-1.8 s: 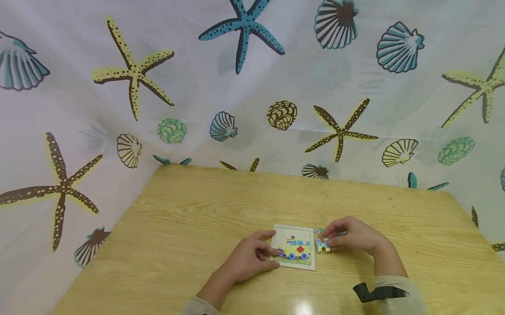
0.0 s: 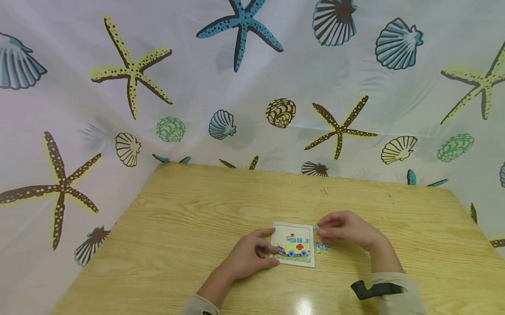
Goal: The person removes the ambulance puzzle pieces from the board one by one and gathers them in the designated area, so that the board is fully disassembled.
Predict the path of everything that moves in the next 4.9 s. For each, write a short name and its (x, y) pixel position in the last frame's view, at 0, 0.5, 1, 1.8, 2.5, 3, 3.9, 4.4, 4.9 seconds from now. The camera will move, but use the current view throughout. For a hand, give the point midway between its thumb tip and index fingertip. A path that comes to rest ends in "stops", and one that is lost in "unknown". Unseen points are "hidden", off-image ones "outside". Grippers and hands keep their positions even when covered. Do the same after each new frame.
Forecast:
yellow puzzle piece with siren and window: (293, 240) (293, 240) (293, 240) (291, 240) (293, 238) (294, 240) (301, 236) (309, 236) (327, 236)
right hand: (299, 222) (286, 223) (277, 226) (276, 226) (276, 226) (277, 228) (285, 222) (294, 225) (310, 226)

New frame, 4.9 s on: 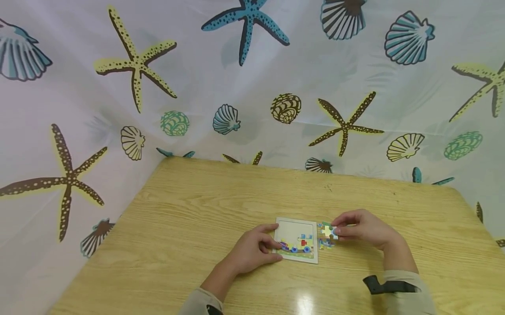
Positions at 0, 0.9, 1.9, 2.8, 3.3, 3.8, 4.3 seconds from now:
yellow puzzle piece with siren and window: (330, 232) (343, 244) (348, 246) stops
right hand: (313, 222) (324, 232) (319, 225) (295, 225) (292, 228) stops

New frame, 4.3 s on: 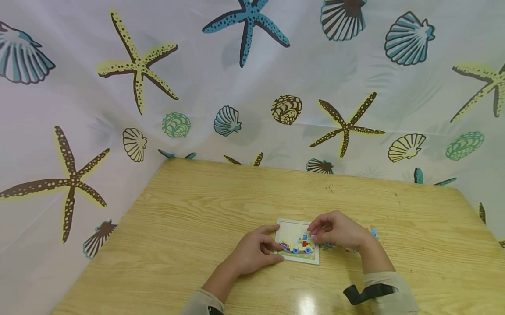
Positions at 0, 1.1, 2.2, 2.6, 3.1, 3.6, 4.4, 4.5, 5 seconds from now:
puzzle piece with red cross: (307, 240) (312, 239) (347, 235) (359, 239) (372, 242) (375, 247) stops
right hand: (292, 227) (294, 226) (324, 224) (335, 228) (347, 231) (351, 235) (345, 229) (341, 224) (324, 217)

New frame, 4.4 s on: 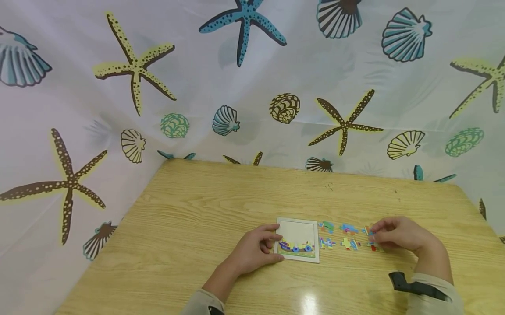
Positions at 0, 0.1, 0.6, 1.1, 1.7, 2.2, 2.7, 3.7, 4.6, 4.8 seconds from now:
right hand: (345, 227) (341, 223) (324, 216) (312, 217) (286, 223) (275, 230) (270, 233) (266, 236) (269, 232) (269, 231)

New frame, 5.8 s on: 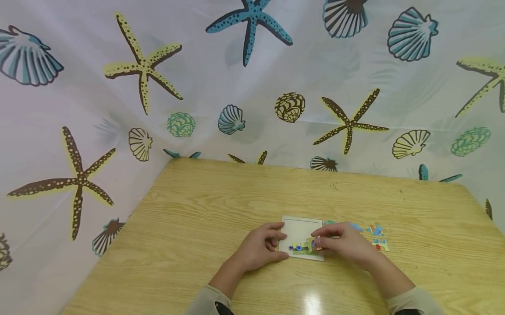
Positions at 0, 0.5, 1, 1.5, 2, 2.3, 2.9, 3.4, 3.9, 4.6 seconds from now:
green and purple corner puzzle piece: (315, 244) (333, 251) (333, 256) hidden hidden hidden hidden (334, 257) stops
edge puzzle piece with blue wheel: (299, 249) (299, 249) (299, 249) (299, 249) (299, 249) (297, 249) (297, 247) (310, 245) (340, 250) (358, 259)
right hand: (294, 230) (310, 236) (313, 243) (297, 234) (283, 235) (282, 236) (282, 236) (294, 233) (321, 237) (336, 246)

